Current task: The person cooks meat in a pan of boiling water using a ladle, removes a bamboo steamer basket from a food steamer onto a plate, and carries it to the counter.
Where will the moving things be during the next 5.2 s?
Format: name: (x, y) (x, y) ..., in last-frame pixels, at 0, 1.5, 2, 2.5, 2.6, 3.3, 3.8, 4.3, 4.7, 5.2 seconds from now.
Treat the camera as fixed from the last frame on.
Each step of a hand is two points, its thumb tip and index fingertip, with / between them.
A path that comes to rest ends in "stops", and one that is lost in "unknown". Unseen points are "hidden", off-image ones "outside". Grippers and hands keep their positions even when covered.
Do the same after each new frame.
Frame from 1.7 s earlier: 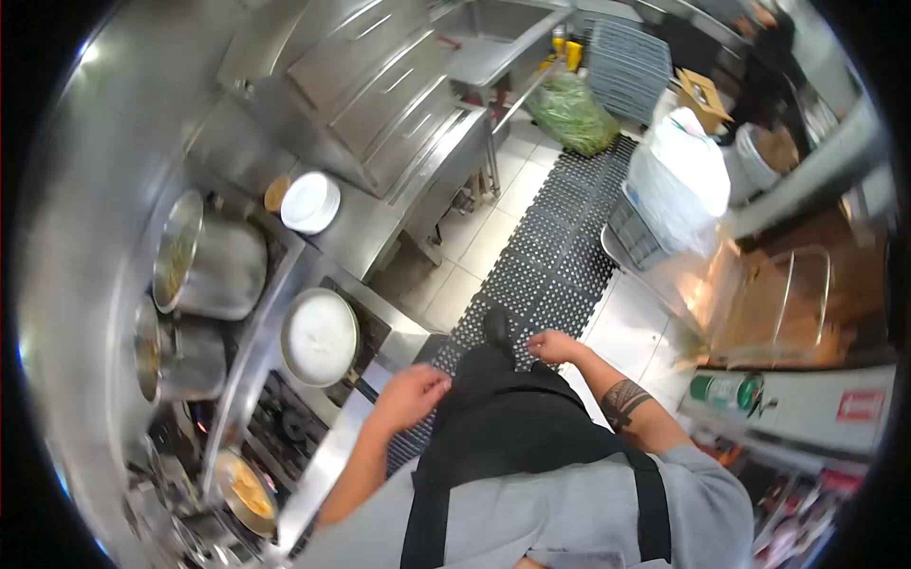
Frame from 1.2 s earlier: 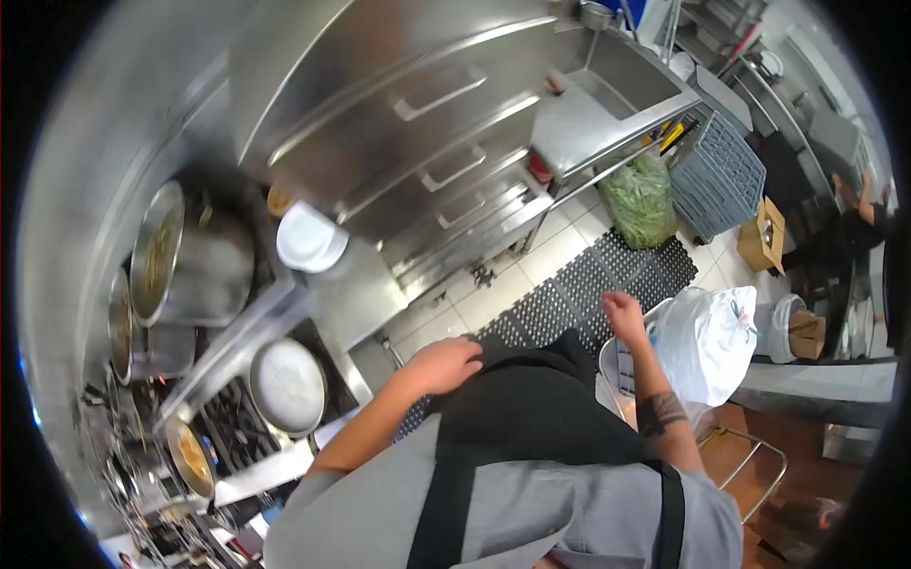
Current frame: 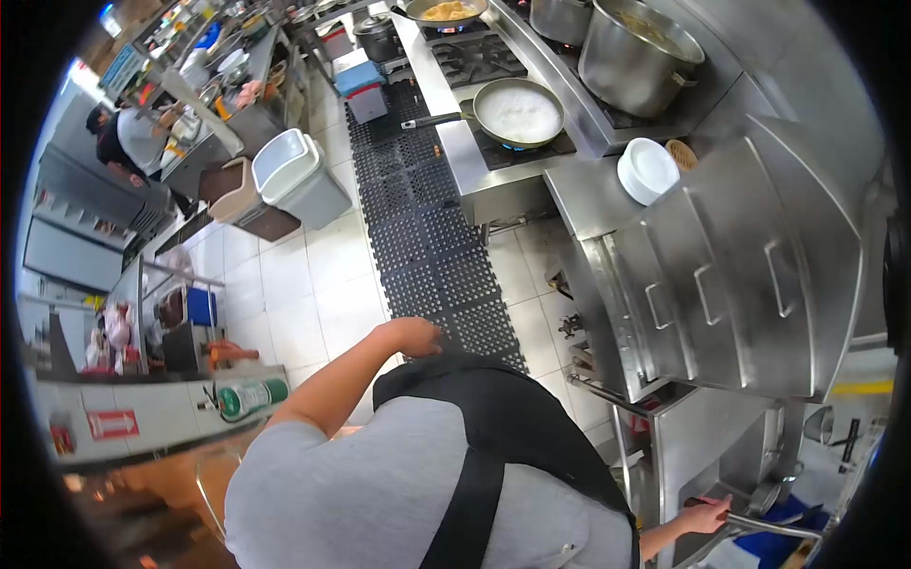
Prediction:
long steel ladle with wooden handle: (766, 525) (486, 132) (486, 119) (488, 108) (483, 109) (464, 132) (459, 110) (458, 82) (343, 37) (223, 41)
left hand: (438, 352)/(435, 341) (432, 123)/(438, 118) (431, 126)/(433, 128) (428, 125)/(427, 122) (423, 127)/(423, 122) (350, 172)/(348, 173) (331, 168)/(329, 171) (316, 173)/(311, 179) (303, 172)/(302, 177) (242, 205)/(245, 211)
right hand: (730, 495)/(715, 500) (424, 146)/(454, 149) (414, 122)/(442, 123) (433, 119)/(459, 118) (426, 122)/(453, 122) (423, 173)/(446, 163) (428, 142)/(442, 142) (435, 108)/(444, 110) (341, 42)/(354, 47) (233, 41)/(234, 41)

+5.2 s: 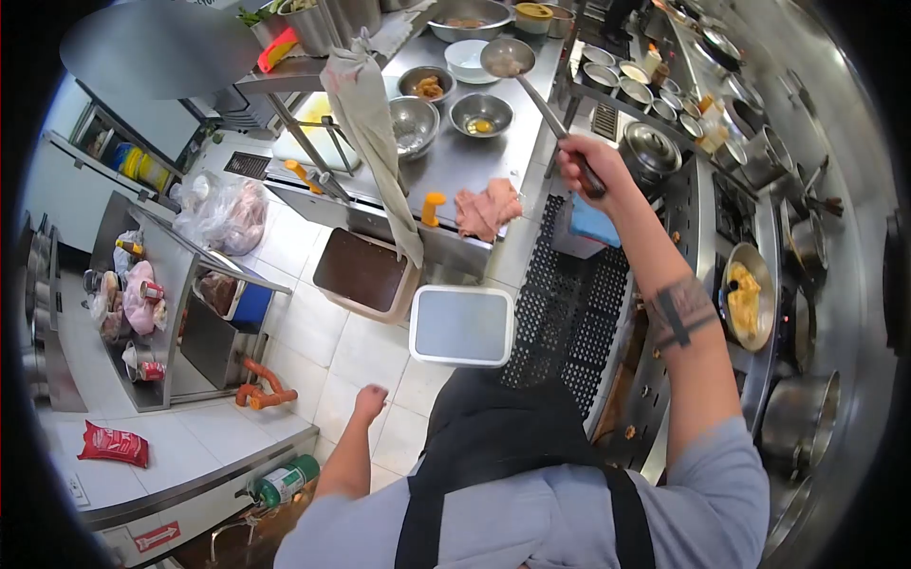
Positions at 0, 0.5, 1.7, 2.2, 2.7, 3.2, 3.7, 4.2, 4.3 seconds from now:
long steel ladle with wooden handle: (542, 110) (507, 60) outside (646, 567) (644, 567) (657, 568) (728, 391) (518, 63) (516, 60)
left hand: (387, 391)/(386, 395) (431, 452)/(429, 453) (518, 394)/(517, 394) (471, 458)/(466, 453) (491, 467)/(488, 461) (493, 451)/(490, 447) (465, 405)/(461, 405) (457, 396)/(457, 399) (456, 406)/(456, 409)
right hand: (565, 145)/(568, 154) (516, 74)/(518, 77) outside outside outside outside (713, 476)/(715, 446) (530, 92)/(532, 93) (532, 92)/(535, 90)

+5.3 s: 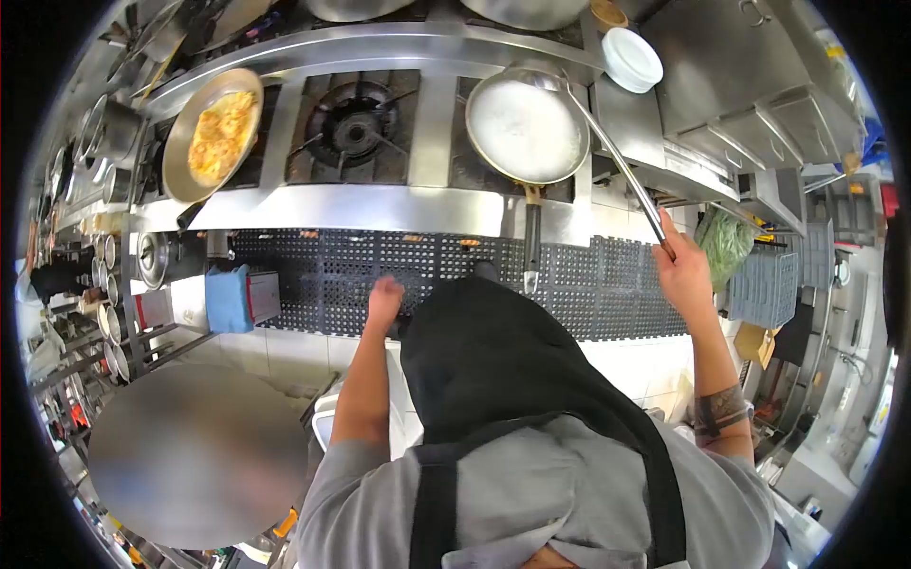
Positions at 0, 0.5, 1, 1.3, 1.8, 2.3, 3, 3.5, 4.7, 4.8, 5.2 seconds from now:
long steel ladle with wooden handle: (615, 159) (613, 154) (587, 189) (578, 207) (596, 161) (584, 167) (589, 185) (600, 200) (564, 223) stops
left hand: (399, 291)/(394, 285) (422, 235)/(416, 235) (423, 237)/(411, 237) (422, 239)/(410, 237) (428, 257)/(406, 252) (408, 278)/(406, 279) (405, 235)/(409, 230) (406, 247)/(411, 248) (413, 230)/(414, 231) (414, 230)/(414, 231) (409, 244)/(410, 243)
right hand: (660, 251)/(662, 211) (661, 223)/(659, 191) (632, 259)/(630, 239) (620, 279)/(617, 254) (631, 255)/(636, 222) (619, 234)/(619, 207) (631, 271)/(635, 238) (635, 282)/(639, 254) (601, 318)/(609, 284) (602, 318)/(611, 284) (603, 305)/(600, 279)

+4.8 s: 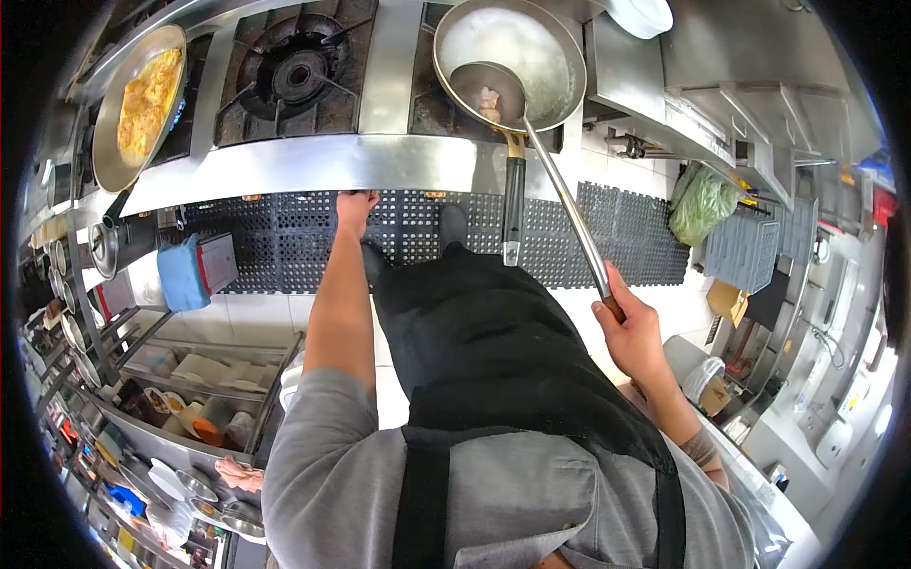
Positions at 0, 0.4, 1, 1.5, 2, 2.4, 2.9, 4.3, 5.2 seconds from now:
long steel ladle with wooden handle: (558, 185) (562, 192) (603, 155) (572, 185) (576, 195) (575, 194) (578, 148) (182, 517) (593, 134)
left hand: (369, 183)/(370, 184) (365, 199)/(365, 197) (372, 286)/(366, 287) (374, 269)/(370, 268) (366, 283)/(365, 285) (369, 282)/(365, 280) (357, 328)/(354, 328) (423, 467)/(417, 461) (357, 354)/(354, 347)
right hand: (599, 308)/(611, 266) (602, 295)/(599, 259) (632, 249)/(632, 215) (617, 291)/(621, 251) (622, 313)/(631, 273) (619, 310)/(626, 270) (650, 258)/(632, 213) (215, 515)/(209, 508) (619, 227)/(623, 190)

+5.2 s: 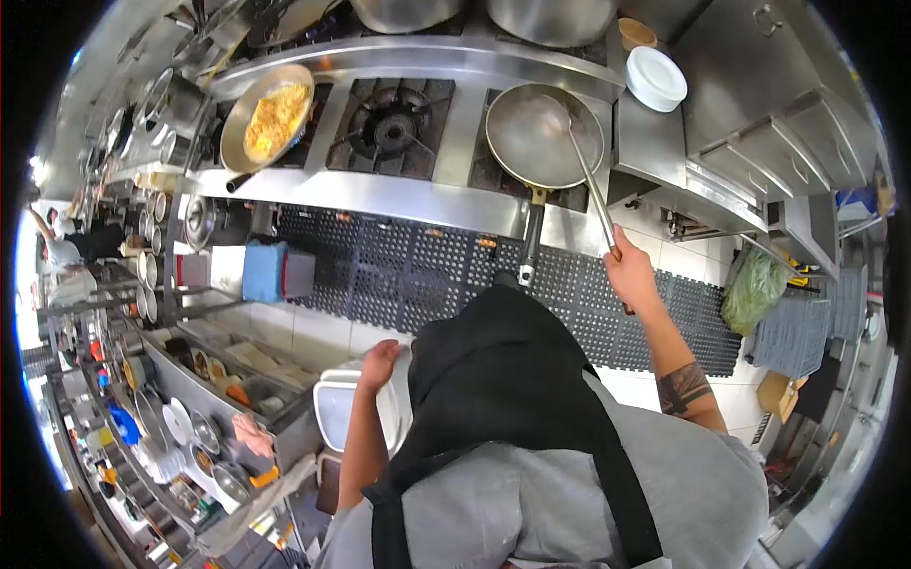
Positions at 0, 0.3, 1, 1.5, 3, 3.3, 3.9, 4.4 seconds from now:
long steel ladle with wooden handle: (589, 182) (579, 210) (588, 205) (593, 225) (286, 267) (172, 448) (197, 426) (469, 241)
left hand: (394, 349)/(394, 346) (407, 387)/(406, 386) (406, 366)/(406, 366) (404, 391)/(406, 392) (391, 423)/(394, 423) (408, 469)/(412, 466) (449, 479)/(446, 471) (373, 439)/(377, 434)
right hand: (613, 257)/(618, 227) (606, 285)/(609, 255) (625, 293)/(629, 260) (641, 311)/(642, 279) (315, 366)/(306, 327) (181, 451)/(184, 450) (225, 435)/(224, 431) (483, 348)/(494, 338)

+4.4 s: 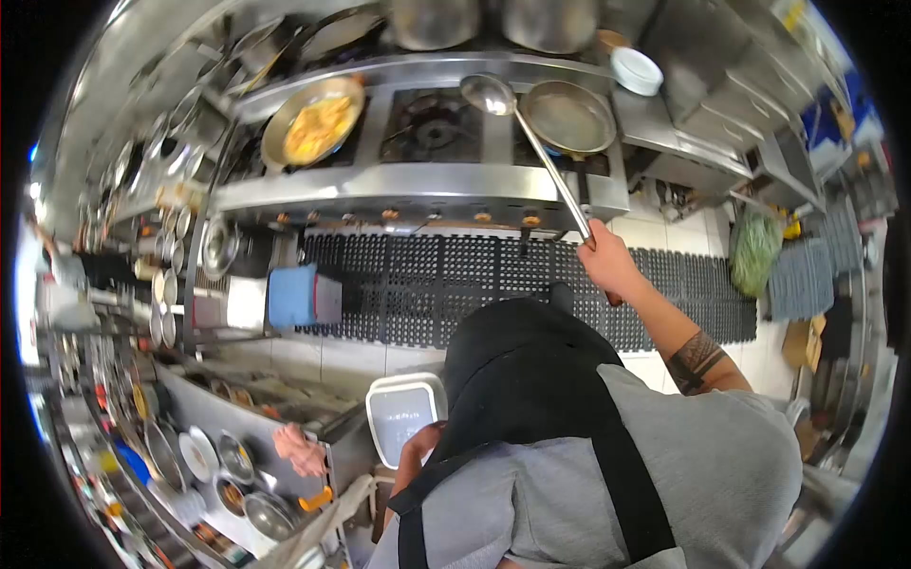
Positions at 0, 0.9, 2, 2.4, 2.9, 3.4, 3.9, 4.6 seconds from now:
long steel ladle with wooden handle: (549, 168) (601, 141) stops
white plate: (638, 68) (638, 68) (675, 117) (710, 187) (721, 202) (717, 193) (697, 158) (700, 160)
steel steamer drawer: (705, 164) (705, 164) (729, 193) stops
light bamboo steamer basket with food: hidden hidden (731, 162) (731, 162) (731, 162) (731, 162) (733, 160) (701, 155)
left hand: (448, 430)/(450, 426) (676, 95)/(674, 102) (689, 128)/(677, 125) (715, 181)/(703, 183) (725, 193)/(711, 197) (720, 178)/(707, 184) (690, 134)/(686, 142) (685, 137)/(689, 138)
right hand: (583, 246)/(588, 239) (711, 166)/(704, 167) (773, 219)/(768, 218) (788, 187)/(783, 186) (774, 205)/(767, 205) (764, 192)/(760, 198) (746, 171)/(745, 179) (751, 152)/(748, 158)

